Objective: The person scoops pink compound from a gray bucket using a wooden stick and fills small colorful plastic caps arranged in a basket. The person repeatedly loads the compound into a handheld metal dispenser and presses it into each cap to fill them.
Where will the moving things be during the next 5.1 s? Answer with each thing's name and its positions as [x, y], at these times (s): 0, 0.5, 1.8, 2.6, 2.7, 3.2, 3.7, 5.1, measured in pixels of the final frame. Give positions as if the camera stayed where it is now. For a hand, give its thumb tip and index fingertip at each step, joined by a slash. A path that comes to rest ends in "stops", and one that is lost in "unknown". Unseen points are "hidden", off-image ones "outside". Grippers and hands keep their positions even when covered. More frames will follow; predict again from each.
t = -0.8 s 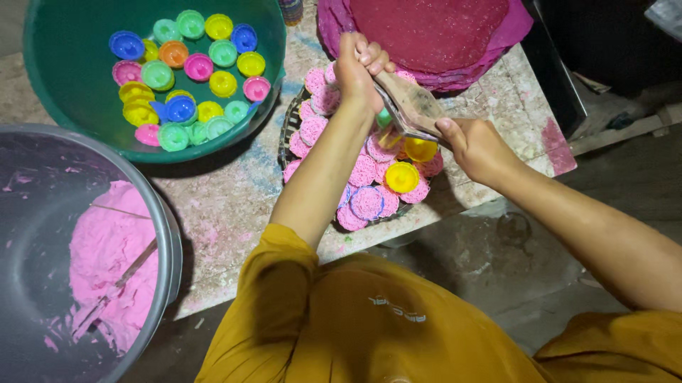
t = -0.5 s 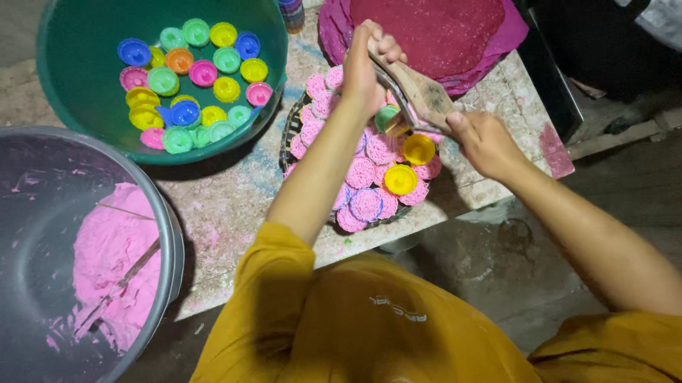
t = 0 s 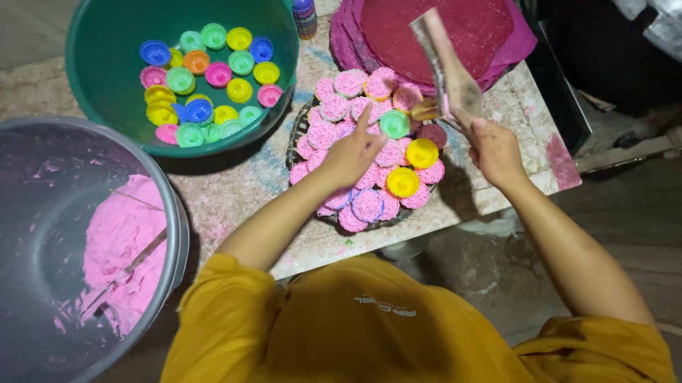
wood and metal hand press dispenser: [453, 85] [311, 292] [24, 334] [53, 329] [53, 329] [46, 326] outside outside
wooden scooping stick: [128, 271] [128, 271] [112, 255] hidden hidden hidden [26, 228] [49, 229]
left hand: [380, 136]/[369, 109] [403, 331]/[411, 312] [73, 334]/[72, 328] [81, 318]/[67, 318] [79, 317]/[63, 317] [77, 311]/[49, 313] outside outside
right hand: [477, 122]/[469, 145] [386, 296]/[406, 234] [71, 249]/[58, 243] [53, 246]/[62, 246] [45, 241]/[60, 234] [81, 261]/[90, 260] [2, 236]/[3, 224] [62, 243]/[38, 232]

